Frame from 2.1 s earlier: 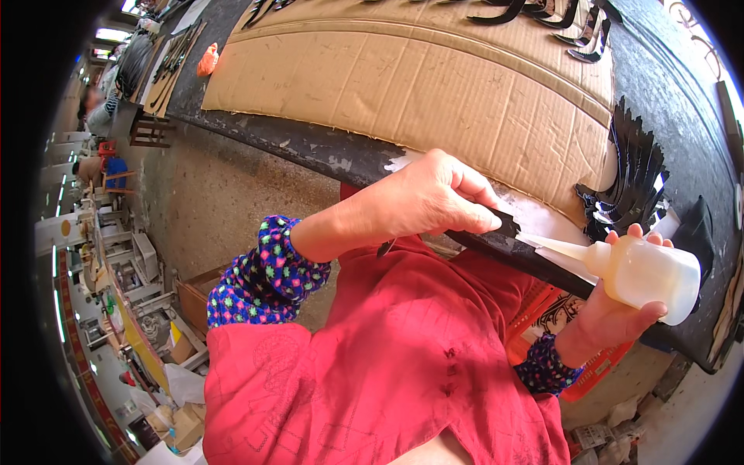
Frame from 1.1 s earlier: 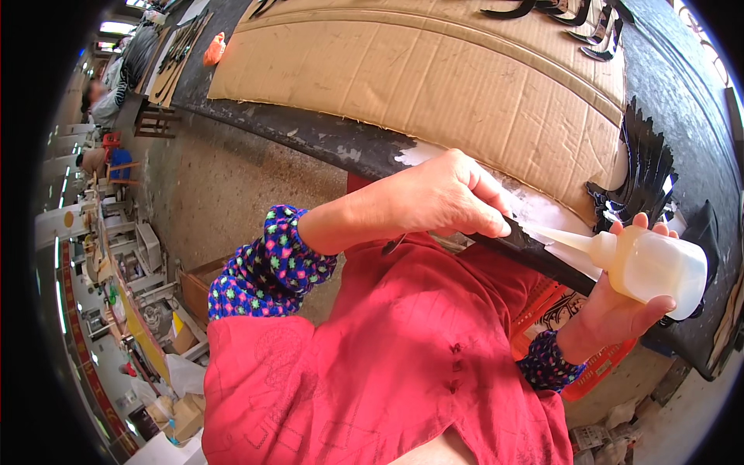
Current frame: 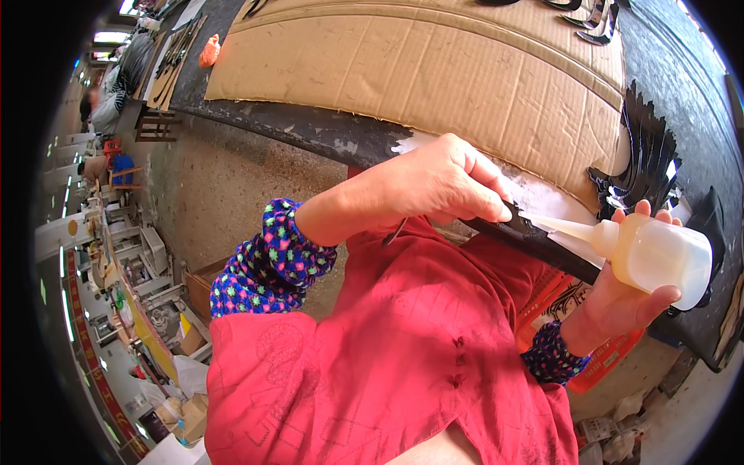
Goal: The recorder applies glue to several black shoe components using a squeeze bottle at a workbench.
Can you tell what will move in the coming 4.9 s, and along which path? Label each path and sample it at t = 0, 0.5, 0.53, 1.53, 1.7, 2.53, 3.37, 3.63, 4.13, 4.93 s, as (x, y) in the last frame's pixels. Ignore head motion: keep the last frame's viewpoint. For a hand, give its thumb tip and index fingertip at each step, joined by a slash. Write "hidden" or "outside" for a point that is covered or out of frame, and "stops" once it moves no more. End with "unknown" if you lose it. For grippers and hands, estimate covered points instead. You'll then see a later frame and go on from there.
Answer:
translucent glue squeeze bottle: (653, 256) (653, 257) (653, 257) (651, 261) (651, 262) (650, 255) (646, 263) (660, 260) (685, 291) (681, 312)
curved black shoe strip: (498, 212) (498, 208) (498, 209) (499, 199) (499, 199) (501, 215) (495, 198) (437, 114) (569, 9) outside
left hand: (507, 215)/(505, 212) (508, 210)/(504, 206) (507, 210)/(504, 205) (504, 200)/(504, 197) (505, 200)/(503, 200) (507, 220)/(506, 211) (493, 203)/(498, 199) (473, 79)/(487, 105) outside (643, 165)/(633, 139)
right hand: (682, 297)/(673, 217) (682, 299)/(673, 220) (682, 299)/(673, 220) (676, 299)/(669, 225) (675, 301)/(668, 226) (679, 294)/(670, 221) (666, 302)/(663, 226) (679, 293)/(679, 234) (693, 319)/(696, 279) (684, 347)/(696, 297)

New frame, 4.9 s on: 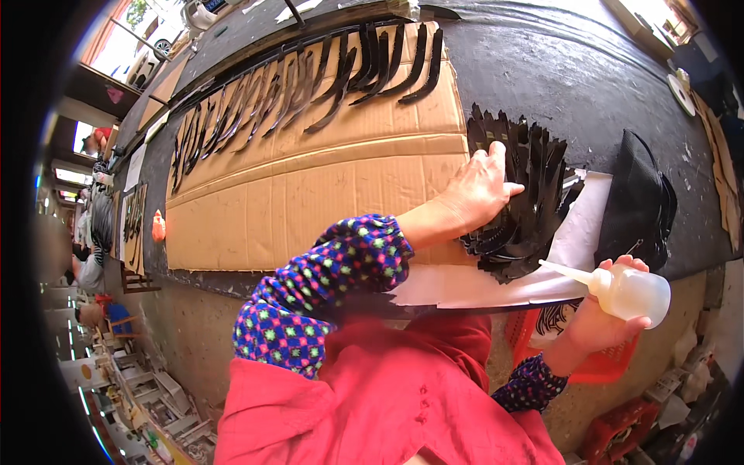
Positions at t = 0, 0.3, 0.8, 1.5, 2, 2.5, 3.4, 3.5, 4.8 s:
translucent glue squeeze bottle: (630, 293) (629, 317) (628, 327) (624, 321) (622, 318) (620, 315) (502, 316) (501, 316) (501, 308)
curved black shoe strip: hidden hidden hidden (490, 175) (499, 186) (481, 230) (331, 333) stops
left hand: (517, 183)/(495, 165) (513, 187)/(494, 161) (523, 163)/(495, 138) (514, 144)/(501, 145) (516, 153)/(510, 157) (488, 245)/(481, 208) (345, 333)/(353, 322) (345, 333)/(353, 323) (353, 337)/(360, 329)
right hand: (649, 326)/(646, 265) (647, 352)/(645, 289) (645, 361)/(647, 299) (645, 353)/(643, 293) unknown

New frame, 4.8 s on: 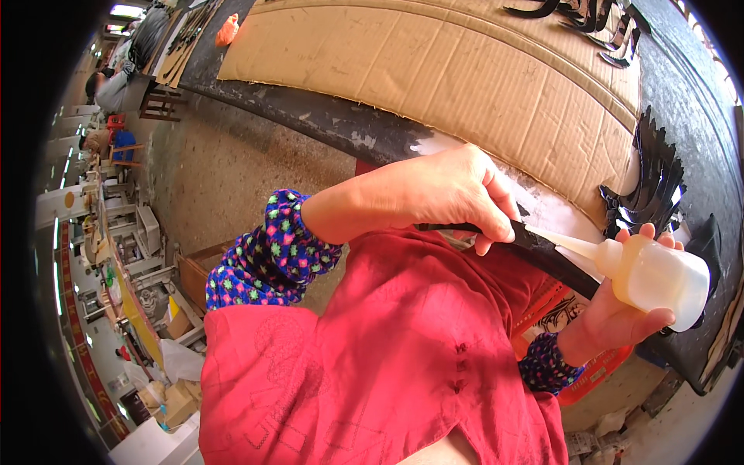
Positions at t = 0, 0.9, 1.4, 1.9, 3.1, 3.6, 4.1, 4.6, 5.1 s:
translucent glue squeeze bottle: (652, 277) (649, 271) (647, 271) (648, 275) (645, 279) (641, 277) (634, 269) (631, 255) (630, 252)
curved black shoe strip: (467, 227) (466, 225) (465, 223) (467, 220) (466, 212) (464, 204) (455, 202) stops
left hand: (511, 239)/(505, 232) (512, 239)/(506, 234) (510, 239)/(507, 233) (511, 237)/(508, 233) (508, 230)/(508, 225) (509, 219)/(504, 214) (493, 222)/(488, 219) (490, 225)/(485, 220) (494, 231)/(488, 229)
right hand: (675, 323)/(674, 237) (673, 315)/(670, 231) (672, 315)/(669, 232) (671, 318)/(669, 235) (667, 319)/(666, 242) (663, 317)/(661, 241) (662, 306)/(653, 234) (661, 282)/(645, 223) (659, 278)/(645, 222)

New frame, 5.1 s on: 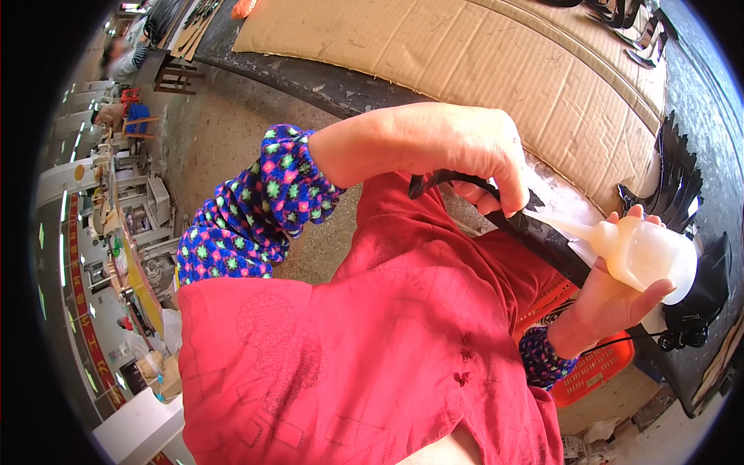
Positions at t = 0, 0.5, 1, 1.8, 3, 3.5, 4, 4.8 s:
translucent glue squeeze bottle: (645, 256) (642, 260) (638, 264) (635, 255) (660, 229) (665, 225) (689, 279) (666, 334)
curved black shoe strip: (470, 178) (470, 177) (465, 172) (427, 135) outside hidden hidden hidden
left hand: (510, 214)/(503, 211) (510, 213)/(504, 208) (508, 206)/(504, 203) (465, 144)/(467, 146) outside outside (650, 133)/(643, 121) (659, 177)/(662, 152)
right hand: (672, 286)/(662, 227) (669, 291)/(659, 230) (665, 295)/(654, 234) (660, 281)/(653, 228) (679, 257)/(677, 209) (676, 255)/(677, 204) (683, 329)/(707, 263) (658, 375)/(682, 323)

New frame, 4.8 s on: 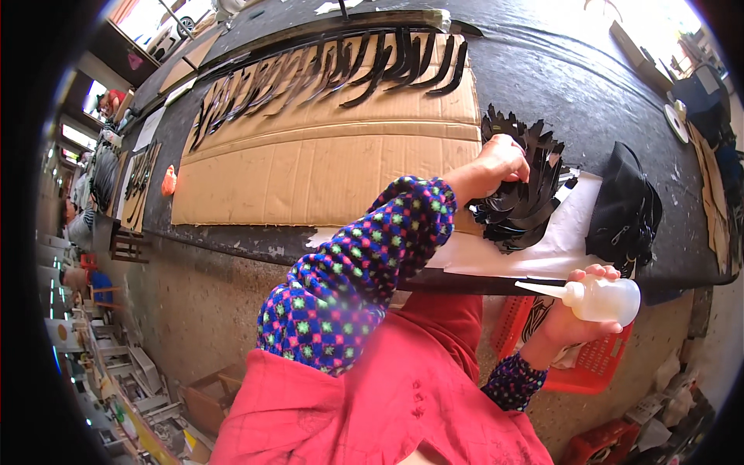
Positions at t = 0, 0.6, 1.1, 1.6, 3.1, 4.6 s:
translucent glue squeeze bottle: (602, 299) (589, 273) (495, 231) (482, 235) (464, 229) (477, 237)
curved black shoe strip: (507, 186) (396, 211) (277, 282) (277, 286) (272, 287) (272, 278)
left hand: (523, 176)/(517, 152) (424, 209)/(437, 207) (326, 271)/(333, 281) (322, 282)/(333, 290) (316, 287)/(330, 295) (314, 275)/(327, 287)
right hand: (618, 336)/(618, 275) (616, 310)/(603, 239) (526, 254)/(502, 188) (508, 262)/(491, 191) (480, 241)/(475, 186) (499, 248)/(486, 197)

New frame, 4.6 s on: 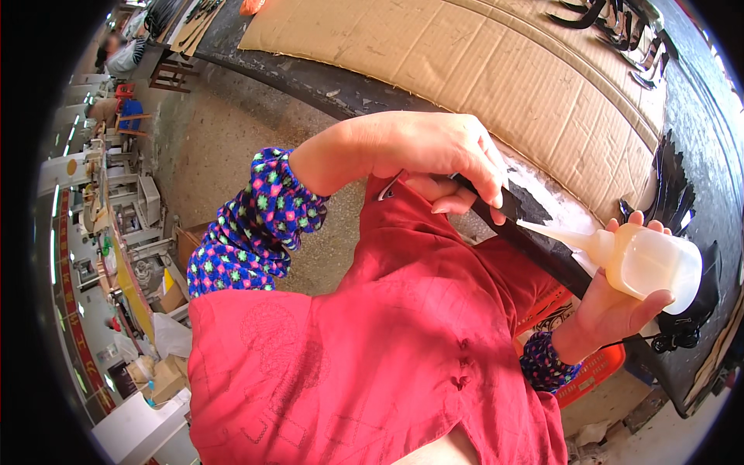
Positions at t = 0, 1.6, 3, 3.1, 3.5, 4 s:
translucent glue squeeze bottle: (649, 263) (659, 284) (654, 332) (651, 348) (640, 365) (638, 365)
curved black shoe strip: (456, 179) (314, 82) (264, 13) stops
left hand: (495, 198)/(493, 218) (337, 52)/(356, 44) (554, 37)/(553, 28) (643, 142)/(640, 129) (661, 198)/(658, 168) (657, 188)/(655, 171)
right hand: (674, 299)/(664, 230) (674, 317)/(675, 264) (650, 370)/(673, 314) (645, 384)/(667, 332) (634, 396)/(656, 354) (633, 395)/(654, 353)

